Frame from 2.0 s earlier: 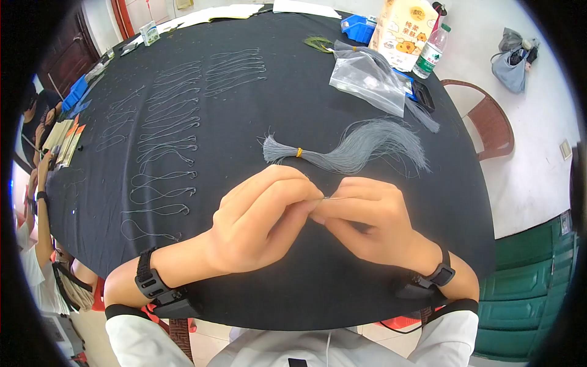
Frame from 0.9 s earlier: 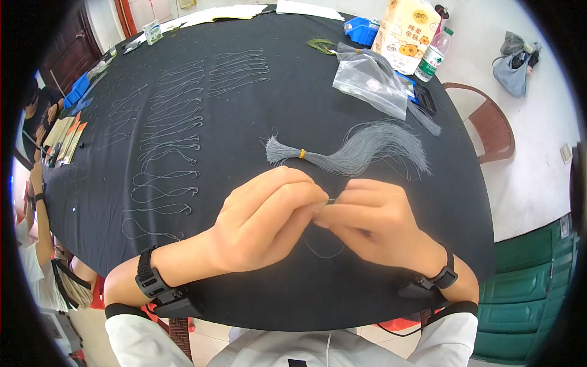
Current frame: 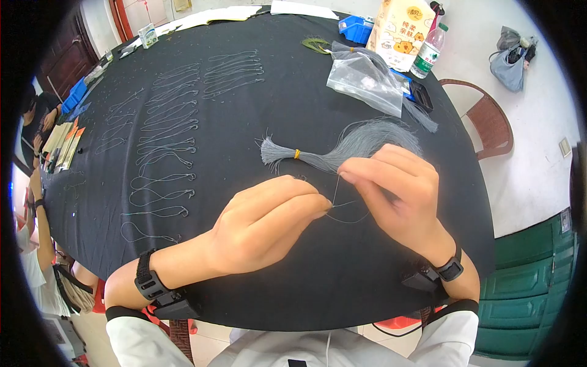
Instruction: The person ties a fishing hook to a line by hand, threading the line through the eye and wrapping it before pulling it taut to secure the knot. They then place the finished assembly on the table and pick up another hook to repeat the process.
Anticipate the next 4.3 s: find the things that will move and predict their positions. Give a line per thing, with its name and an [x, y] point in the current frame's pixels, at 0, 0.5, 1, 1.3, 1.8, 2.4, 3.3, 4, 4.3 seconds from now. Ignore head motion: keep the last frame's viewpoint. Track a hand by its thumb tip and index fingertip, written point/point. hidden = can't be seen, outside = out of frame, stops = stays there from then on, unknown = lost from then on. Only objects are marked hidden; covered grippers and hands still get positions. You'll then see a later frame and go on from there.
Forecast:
gray fishing line strand: [336, 193] [335, 233] [321, 256] [336, 238] [331, 248] [337, 242] [327, 206] [333, 198] [330, 197]
left hand: [314, 211]/[323, 203] [309, 207]/[319, 201] [303, 199]/[313, 191] [307, 204]/[316, 198] [307, 207]/[318, 200] [310, 211]/[319, 207] [305, 209]/[312, 201] [302, 201]/[309, 197] [302, 200]/[309, 197]
right hand: [350, 177]/[348, 169] [338, 189]/[334, 180] [326, 220]/[321, 216] [345, 200]/[346, 190] [331, 206]/[324, 197] [346, 208]/[350, 193] [321, 211]/[311, 213] [342, 194]/[340, 184] [338, 207]/[334, 199]

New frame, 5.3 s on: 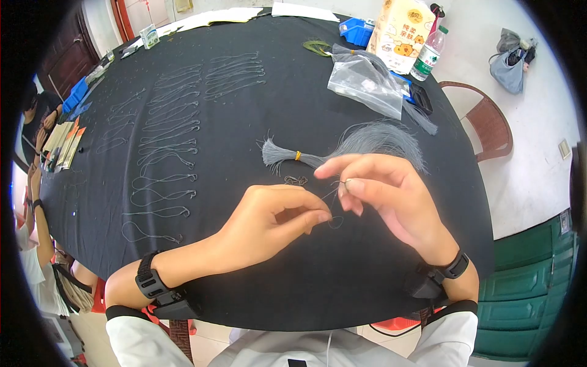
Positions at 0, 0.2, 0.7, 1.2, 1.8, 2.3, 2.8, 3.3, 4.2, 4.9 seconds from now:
gray fishing line strand: [329, 194] [336, 206] [323, 182] [338, 224] [338, 184] [321, 182] [318, 190] [320, 183] [354, 178] [335, 187]
small metal fishing hook: [340, 183] [350, 186] [326, 207] [324, 202] [322, 196] [318, 192] [311, 185] [312, 185] [320, 208] [317, 199]
left hand: [319, 216]/[325, 214] [320, 225]/[327, 218] [321, 222]/[324, 197] [313, 210]/[312, 201] [314, 193]/[318, 195] [309, 187]/[312, 190] [303, 178]/[307, 182] [304, 181]/[308, 185] [315, 204]/[316, 205] [312, 204]/[311, 206]
right hand: [355, 183]/[338, 186] [369, 181]/[347, 189] [338, 211]/[329, 203] [334, 202]/[328, 200] [428, 110]/[410, 117] [336, 197]/[329, 189] [338, 209]/[336, 205] [347, 158]/[333, 159] [395, 155]/[393, 153] [409, 142]/[408, 125]

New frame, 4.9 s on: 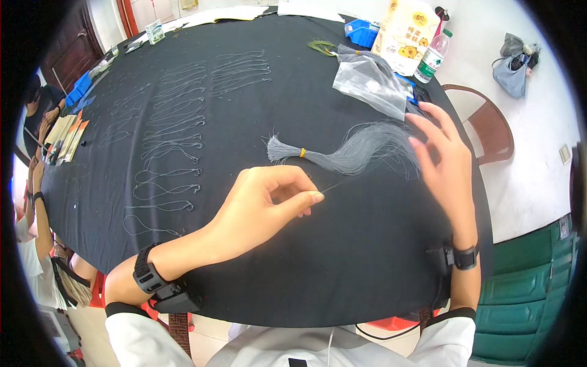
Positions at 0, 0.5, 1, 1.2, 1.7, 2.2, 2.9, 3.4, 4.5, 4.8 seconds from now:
gray fishing line strand: [339, 183] [334, 207] [331, 206] [331, 205] [331, 202] [330, 201] [336, 208] [333, 207] [351, 191] [353, 190]
small metal fishing hook: [322, 195] [334, 211] [333, 212] [333, 212] [333, 209] [331, 207] [338, 211] [333, 211] [334, 220] [339, 216]
left hand: [317, 200]/[316, 202] [325, 208]/[327, 213] [319, 209]/[320, 204] [316, 207]/[322, 199] [316, 205]/[323, 197] [313, 204]/[320, 198] [317, 209]/[325, 202] [317, 209]/[325, 202] [322, 222]/[325, 213] [323, 216]/[328, 205]
right hand: [412, 141]/[411, 125] [342, 210]/[341, 209] [338, 213]/[336, 211] [338, 211]/[337, 211] [338, 210]/[336, 208] [340, 212]/[329, 219] [345, 214]/[329, 206] [347, 212]/[334, 209] [348, 228]/[344, 219] [347, 222]/[348, 212]

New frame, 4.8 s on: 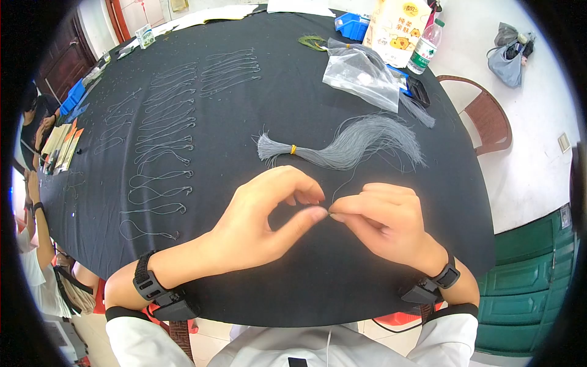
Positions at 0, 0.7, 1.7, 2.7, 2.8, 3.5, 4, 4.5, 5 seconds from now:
gray fishing line strand: [343, 185] [349, 181] [347, 185] [345, 199] [343, 196] [348, 204] [336, 216] [338, 215] [341, 213]
small metal fishing hook: [328, 213] [329, 213] [323, 209] [323, 256] stops
left hand: [313, 213]/[317, 202] [310, 215]/[317, 208] [303, 210]/[312, 204] [322, 257]/[318, 231] [326, 228]/[319, 196] [288, 178]/[289, 178] [284, 181]/[282, 176] [278, 173]/[276, 165] [278, 172]/[276, 164]
right hand: [339, 218]/[338, 209] [345, 215]/[337, 210] [343, 214]/[338, 208] [360, 151]/[351, 132] [358, 168]/[348, 150] [361, 175]/[354, 162] [316, 184]/[311, 184] [324, 178]/[319, 183] [325, 179]/[318, 184]

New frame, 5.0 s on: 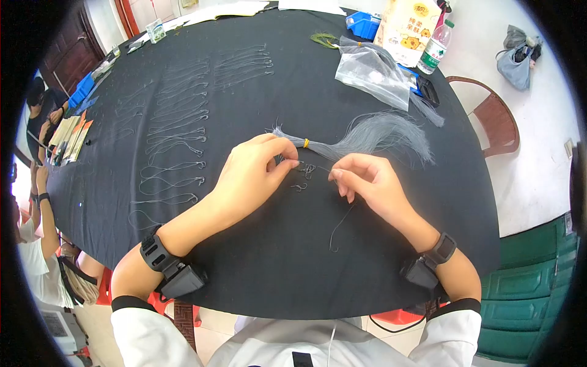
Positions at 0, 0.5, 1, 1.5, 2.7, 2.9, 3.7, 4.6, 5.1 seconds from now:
gray fishing line strand: [351, 206] [341, 219] [341, 221] [340, 221] [343, 218] [343, 219] [354, 174] [342, 187] [331, 184]
small metal fishing hook: [333, 249] [333, 249] [333, 249] [333, 249] [333, 249] [333, 249] [333, 249] [319, 240] [332, 204]
small metal fishing hook: [300, 164] [320, 183] [325, 190] [325, 190] [328, 201] [328, 201] [311, 173] [321, 176] [328, 197]
left hand: [291, 164]/[290, 157] [308, 189]/[310, 179] [313, 194]/[318, 186] [315, 195]/[318, 185] [315, 201]/[323, 191] [315, 201]/[323, 191] [301, 176]/[305, 171] [311, 176]/[315, 177] [322, 197]/[326, 198]
right hand: [337, 173]/[330, 177] [331, 188]/[330, 182] [334, 195]/[333, 189] [337, 199]/[335, 187] [336, 200]/[328, 200] [335, 202]/[328, 201] [342, 235]/[351, 226] [334, 249]/[336, 237] [344, 209]/[343, 202]

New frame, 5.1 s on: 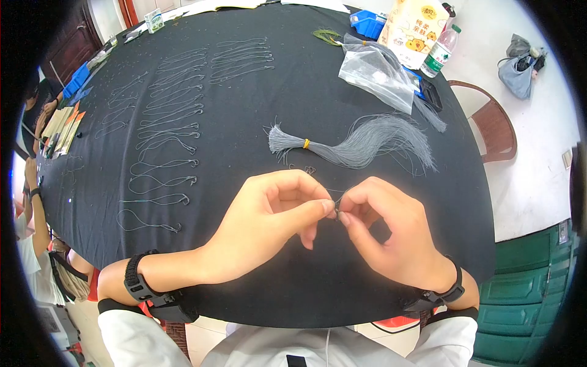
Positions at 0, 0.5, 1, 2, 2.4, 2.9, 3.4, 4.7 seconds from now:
gray fishing line strand: [337, 191] [337, 186] [337, 190] [341, 192] [341, 192] [340, 195] [334, 199] [336, 204]
right hand: [349, 218]/[349, 211] [354, 213]/[352, 199] [348, 215]/[344, 187] [352, 221]/[351, 208] [350, 220]/[351, 207] [350, 220]/[349, 205] [348, 220]/[348, 208] [350, 209]/[344, 201]

